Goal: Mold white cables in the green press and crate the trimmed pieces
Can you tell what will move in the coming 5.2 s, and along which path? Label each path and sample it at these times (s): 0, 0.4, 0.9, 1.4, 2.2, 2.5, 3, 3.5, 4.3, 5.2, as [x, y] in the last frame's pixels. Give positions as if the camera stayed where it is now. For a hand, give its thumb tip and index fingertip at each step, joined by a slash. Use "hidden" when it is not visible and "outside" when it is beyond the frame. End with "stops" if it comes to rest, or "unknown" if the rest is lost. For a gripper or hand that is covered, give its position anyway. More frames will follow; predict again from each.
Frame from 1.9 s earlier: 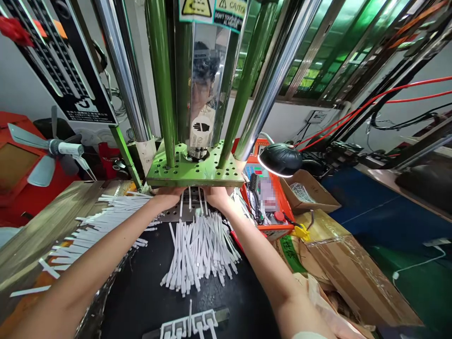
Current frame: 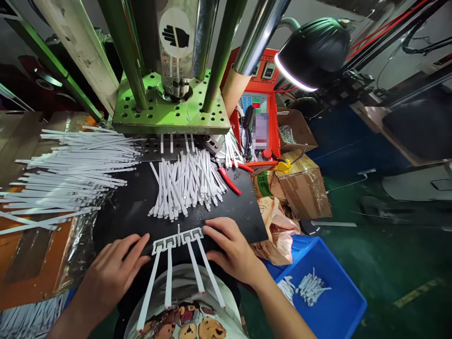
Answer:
white plastic runner: [179, 235] [181, 227] [194, 202] [218, 224] hidden hidden hidden hidden hidden hidden
set of four white cables: [181, 275] [181, 275] [181, 275] [181, 275] [181, 275] [184, 280] [189, 179] hidden hidden hidden
left hand: [141, 259]/[147, 237] [148, 243]/[156, 245] [159, 204]/[175, 193] [196, 213]/[199, 216] [113, 263]/[121, 246] [167, 257]/[181, 245] [164, 196]/[153, 203] [190, 186]/[185, 181] [216, 172]/[203, 182] [107, 217]/[112, 216]
right hand: [212, 254]/[209, 230] [191, 201]/[182, 206] [217, 184]/[209, 185] [240, 199]/[231, 196] [282, 234]/[277, 221] [203, 261]/[189, 254] [212, 170]/[216, 178] [210, 178]/[221, 187] [221, 196]/[217, 187] [175, 176]/[165, 174]

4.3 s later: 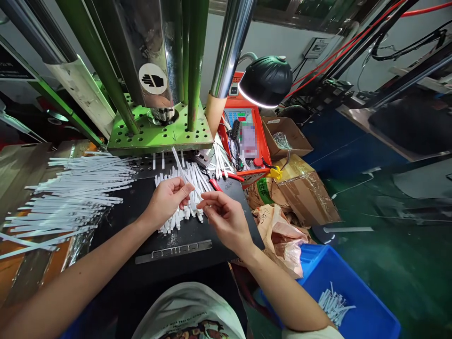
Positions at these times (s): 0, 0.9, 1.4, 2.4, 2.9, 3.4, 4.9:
left hand: [199, 184]/[189, 194] [103, 235]/[107, 233] [83, 231]/[88, 232] [161, 258]/[164, 259] [98, 252]/[104, 249] [65, 223]/[71, 222] [149, 139]/[152, 129]
right hand: [205, 206]/[201, 198] [166, 191]/[157, 189] [146, 206]/[144, 208] [187, 257]/[176, 258] [142, 185]/[147, 189] [170, 200]/[168, 204] unknown

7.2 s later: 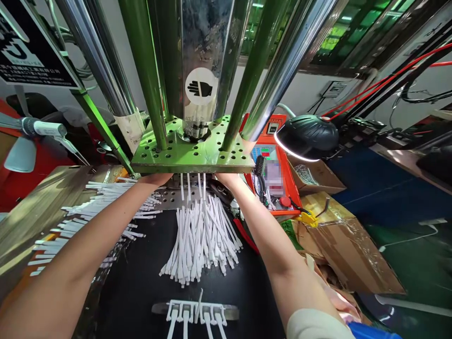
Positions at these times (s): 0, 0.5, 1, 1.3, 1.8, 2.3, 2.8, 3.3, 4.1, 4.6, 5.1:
slotted metal jig bar: [195, 310] [195, 310] [195, 310] [195, 310] [195, 310] [195, 310] [197, 296] [196, 303] stops
white plastic runner: [198, 304] [198, 304] [198, 304] [198, 304] [198, 304] [198, 304] [184, 289] [204, 273] [377, 323] hidden hidden
set of four white cables: [196, 327] [196, 327] [196, 327] [196, 327] [196, 327] [196, 327] [196, 327] [196, 327] [196, 327] [196, 327] [194, 242]

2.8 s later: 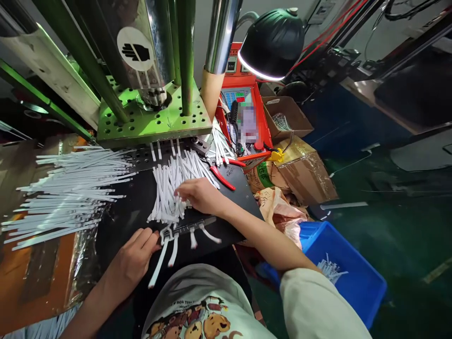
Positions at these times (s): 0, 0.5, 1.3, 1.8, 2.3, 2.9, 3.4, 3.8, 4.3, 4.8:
white plastic runner: [172, 226] [183, 209] [314, 211] hidden hidden hidden hidden hidden hidden hidden
set of four white cables: [182, 247] [182, 247] [182, 247] [182, 247] [171, 188] hidden hidden hidden hidden hidden
flat white cable: hidden hidden hidden hidden hidden hidden hidden hidden [125, 197] [204, 245]
left hand: [156, 241]/[161, 242] [158, 207]/[169, 196] [115, 199]/[112, 198] [143, 264]/[158, 242] [166, 207]/[163, 218] [170, 210]/[161, 192] [175, 210]/[165, 192] [103, 226]/[107, 228] [91, 223]/[94, 225] [152, 229]/[157, 222]
right hand: [190, 194]/[180, 201] [201, 182]/[191, 183] [330, 210]/[327, 200] [229, 230]/[219, 218] [184, 190]/[196, 202] [199, 202]/[198, 205] [199, 201]/[201, 203] [137, 199]/[142, 201] [169, 201]/[170, 207] [195, 237]/[188, 236]

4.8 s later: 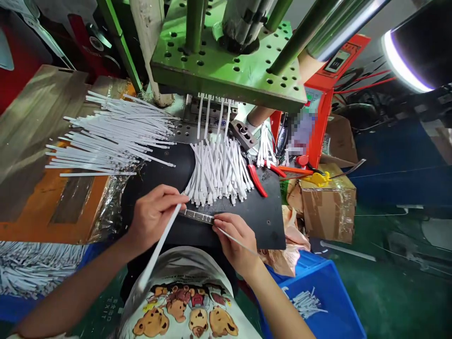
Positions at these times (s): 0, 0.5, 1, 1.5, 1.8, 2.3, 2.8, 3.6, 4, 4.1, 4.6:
slotted metal jig bar: [197, 217] [197, 217] [197, 217] [197, 217] [197, 217] [205, 217] [205, 199] [202, 202] [202, 202] [202, 202] [207, 200]
slotted metal jig bar: hidden [217, 95] [217, 95] [217, 95] [217, 95] [217, 95] [217, 95] [225, 110] [229, 117] [246, 150] [226, 230]
white plastic runner: hidden [218, 92] [218, 92] [218, 92] [218, 92] [218, 92] [218, 92] [227, 106] [231, 112] [252, 149] [228, 227]
set of four white cables: [213, 119] [213, 119] [213, 119] [213, 119] [213, 119] [213, 119] [213, 119] [213, 119] [225, 140] [275, 169] [243, 270]
flat white cable: [237, 242] [228, 246] [223, 240] [223, 240] [223, 240] [224, 227] [220, 206] [212, 216] [212, 216] [212, 216] [217, 211]
flat white cable: [161, 243] [198, 249] [198, 243] [198, 243] [198, 243] [196, 234] [197, 208] [187, 211] [187, 211] [187, 211] [193, 217]
flat white cable: hidden hidden hidden [133, 213] [156, 218] [186, 219] [192, 204] [193, 219] [193, 219] [193, 219] [187, 208]
flat white cable: hidden hidden hidden hidden [250, 226] [241, 253] [233, 214] [228, 226] [228, 226] [228, 226] [230, 219]
left hand: [182, 204]/[189, 199] [197, 221]/[202, 220] [171, 163]/[171, 165] [133, 176]/[136, 162] [181, 214]/[187, 213] [185, 217]/[191, 217] [187, 201]/[194, 199] [210, 89]/[207, 79] unknown
right hand: [217, 227]/[212, 224] [217, 225]/[208, 223] [171, 139]/[170, 143] [233, 198]/[229, 200] [225, 224]/[221, 223] [225, 222]/[219, 222] [224, 207]/[217, 206] unknown

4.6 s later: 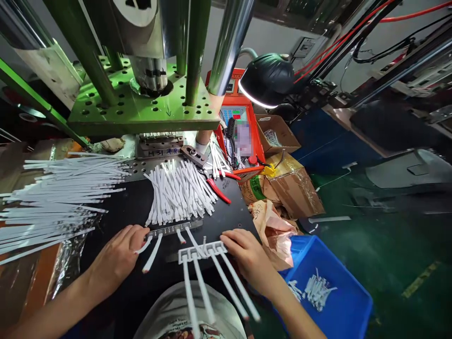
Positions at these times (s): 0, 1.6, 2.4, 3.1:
slotted metal jig bar: [174, 228] hidden hidden [165, 152]
slotted metal jig bar: [201, 250] [180, 253] stops
white plastic runner: [203, 247] [181, 251] stops
set of four white cables: [215, 287] [182, 288] stops
flat white cable: [181, 236] [164, 147] [169, 156] [169, 156]
flat white cable: [153, 253] [151, 151] [160, 161] [160, 161]
flat white cable: [143, 247] [141, 155] [153, 161] [153, 161]
flat white cable: [192, 240] [172, 149] [176, 156] [176, 156]
right hand: [234, 248]/[221, 240] [173, 136]/[163, 126] [240, 241]/[226, 229] [238, 245]/[226, 229]

